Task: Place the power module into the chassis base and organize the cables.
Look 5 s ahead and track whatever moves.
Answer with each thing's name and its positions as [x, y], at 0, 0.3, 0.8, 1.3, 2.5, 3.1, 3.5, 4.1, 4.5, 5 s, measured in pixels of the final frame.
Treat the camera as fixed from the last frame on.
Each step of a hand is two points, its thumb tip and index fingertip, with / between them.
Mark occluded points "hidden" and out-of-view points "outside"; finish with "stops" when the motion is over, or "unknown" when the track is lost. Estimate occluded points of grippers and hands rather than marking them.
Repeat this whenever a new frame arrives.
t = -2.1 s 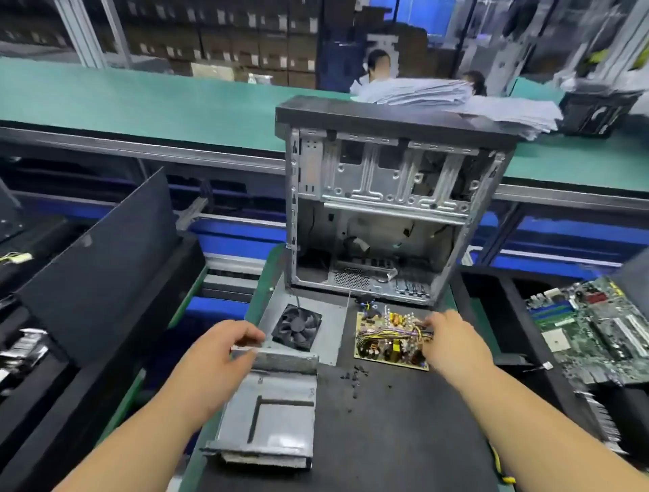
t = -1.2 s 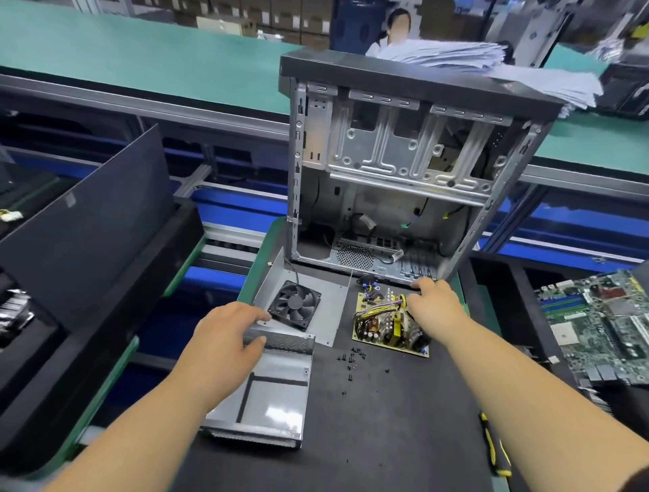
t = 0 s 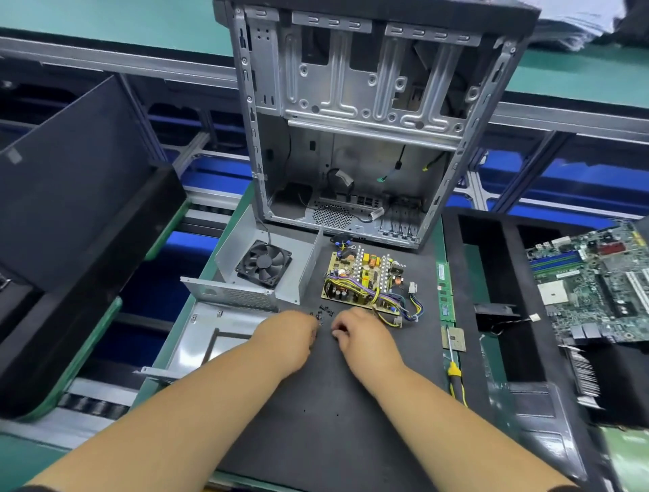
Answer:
yellow power supply circuit board with cables: [365, 281] [365, 281] [365, 281] [365, 281] [362, 277] [357, 276] [365, 270] [398, 254] [447, 248] [472, 261]
U-shaped metal chassis base: [221, 335] [221, 335] [221, 335] [221, 335] [221, 335] [231, 347] [229, 345] [240, 341] [300, 359] [375, 393]
bunch of small black screws: [324, 314] [313, 325] [313, 320] [317, 314] hidden [312, 308] stops
left hand: [302, 341]/[308, 341] [297, 323]/[306, 322] [295, 319]/[298, 307] [302, 309]/[297, 315] [316, 331]/[325, 308] [255, 279]/[271, 269] [227, 290]/[233, 276] [224, 279]/[227, 286] [269, 287]/[264, 295] [345, 328]/[342, 333]
right hand: [337, 328]/[335, 328] [320, 327]/[314, 321] [309, 326]/[319, 314] [340, 314]/[332, 305] [361, 264]/[394, 260] [349, 271]/[378, 273] [360, 261]/[391, 272] [405, 245]/[431, 253] [465, 237]/[491, 247] [495, 247]/[513, 215]

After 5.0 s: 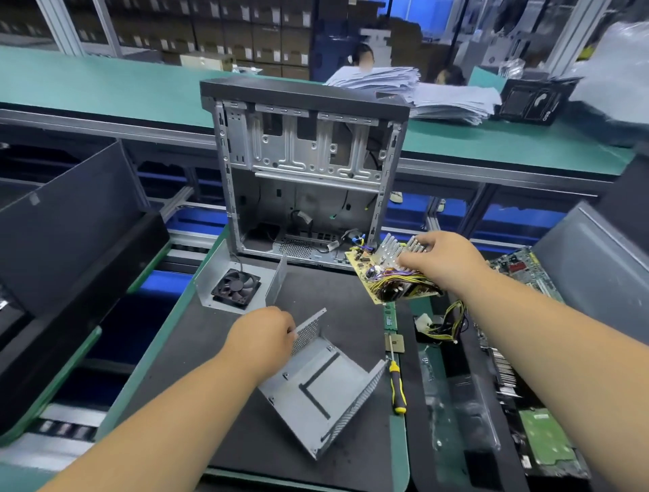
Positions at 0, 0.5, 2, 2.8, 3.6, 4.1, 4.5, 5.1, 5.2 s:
yellow power supply circuit board with cables: [390, 271] [391, 280] [384, 296] [380, 317] [343, 277] [336, 278] [325, 264] [324, 267] [319, 262]
U-shaped metal chassis base: [322, 385] [320, 384] [338, 372] [331, 371] [327, 365] stops
left hand: [294, 325]/[292, 332] [318, 325]/[320, 327] [282, 363]/[283, 374] [310, 311]/[314, 303] [320, 274]/[339, 280] [314, 281]/[329, 281] [300, 266]/[315, 267] [294, 268]/[310, 268] [289, 264]/[304, 264]
right hand: [397, 255]/[414, 235] [399, 267]/[414, 243] [399, 286]/[400, 250] [386, 315]/[382, 268] [357, 272]/[369, 236] [370, 256]/[374, 240] [390, 307]/[397, 309] [388, 303]/[383, 295] [403, 304]/[380, 296]

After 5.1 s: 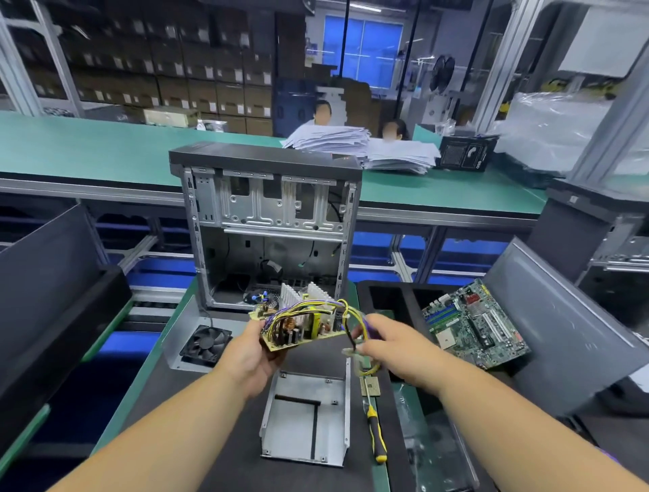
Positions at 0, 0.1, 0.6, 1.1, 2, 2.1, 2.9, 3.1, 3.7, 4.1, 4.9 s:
yellow power supply circuit board with cables: [297, 319] [292, 314] [305, 331] [306, 339] [322, 363] [318, 373] [306, 399] [305, 403] [300, 406] [307, 404] [302, 409]
left hand: [267, 322]/[283, 321] [262, 318]/[277, 317] [278, 313]/[285, 323] [286, 308]/[288, 328] [244, 309]/[248, 313] [241, 307]/[243, 312] [241, 321]/[259, 299] [251, 336]/[272, 322] [291, 408]/[295, 367] [292, 405]/[290, 371] [290, 413]/[287, 375]
right hand: [359, 349]/[354, 342] [374, 349]/[351, 342] [348, 306]/[305, 283] [342, 322]/[302, 312] [319, 356]/[313, 320] [313, 364]/[308, 329] [300, 393]/[299, 355] [299, 397]/[298, 360] [297, 402]/[298, 369] [318, 367]/[313, 345] [316, 368]/[321, 355]

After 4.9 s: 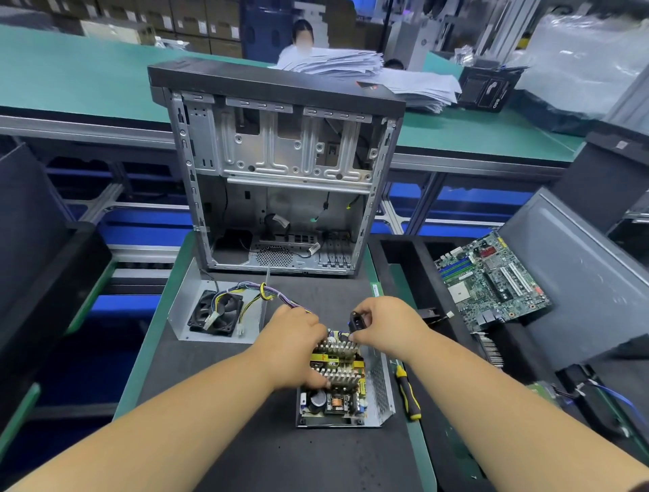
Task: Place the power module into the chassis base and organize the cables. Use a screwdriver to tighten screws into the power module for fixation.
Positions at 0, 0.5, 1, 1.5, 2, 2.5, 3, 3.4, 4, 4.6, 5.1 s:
yellow and black screwdriver: [404, 383] [404, 383] [404, 383] [404, 383] [404, 383] [404, 383] [411, 387] [414, 340] [347, 317] [364, 311] [379, 300]
left hand: [327, 385]/[317, 343] [330, 386]/[313, 349] [332, 394]/[320, 354] [316, 378]/[325, 337] [311, 375]/[325, 341] [309, 346]/[315, 326] [301, 351]/[315, 332] [275, 358]/[284, 341] [241, 368]/[245, 355] [280, 347]/[281, 342] [272, 333]/[275, 336]
right hand: [349, 335]/[353, 321] [353, 335]/[347, 306] [333, 386]/[325, 347] [329, 387]/[323, 343] [330, 387]/[320, 345] [381, 328]/[377, 318] [394, 381]/[408, 374] [401, 333]/[403, 333] [354, 309]/[344, 307] [377, 305]/[365, 303] [378, 305]/[383, 301]

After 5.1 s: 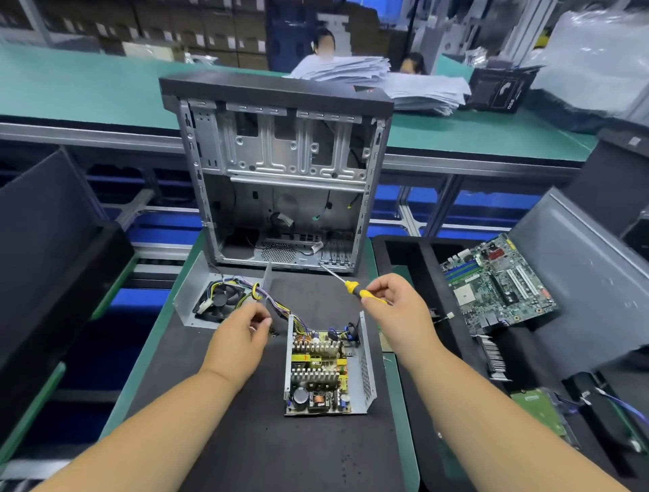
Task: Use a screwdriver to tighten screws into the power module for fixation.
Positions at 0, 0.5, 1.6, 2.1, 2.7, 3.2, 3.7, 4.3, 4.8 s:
yellow and black screwdriver: [356, 289] [376, 297] [416, 322] [416, 334] [382, 382] [371, 385] [367, 384] [357, 390] [355, 388]
single small black screw: hidden [301, 290] [335, 313] [346, 334] [357, 406] [351, 412] [351, 412] hidden hidden
left hand: [265, 322]/[267, 324] [293, 293]/[297, 295] [327, 311]/[332, 310] [327, 324]/[331, 305] [335, 375]/[332, 329] stops
right hand: [363, 297]/[367, 294] [380, 287]/[378, 290] [412, 307]/[412, 314] [416, 315]/[419, 323] [377, 368]/[387, 369] [367, 372]/[374, 371] [361, 376]/[364, 370] [348, 366]/[360, 353] [352, 362]/[352, 352]

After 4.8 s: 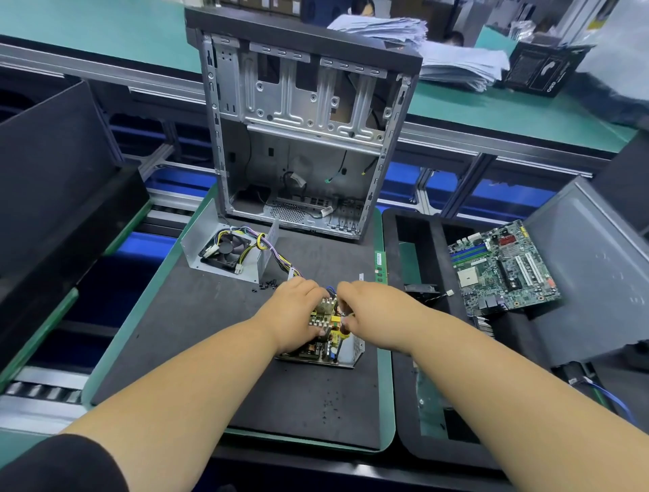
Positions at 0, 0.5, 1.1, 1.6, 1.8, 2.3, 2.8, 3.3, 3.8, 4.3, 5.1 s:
right hand: [345, 315]/[346, 306] [337, 309]/[356, 311] [341, 310]/[359, 310] [349, 296]/[375, 317] [342, 306]/[363, 310] [341, 299]/[369, 319] [346, 316]/[362, 313] [349, 324]/[354, 312] [339, 307]/[357, 308] [346, 311]/[362, 316] [344, 303]/[363, 315]

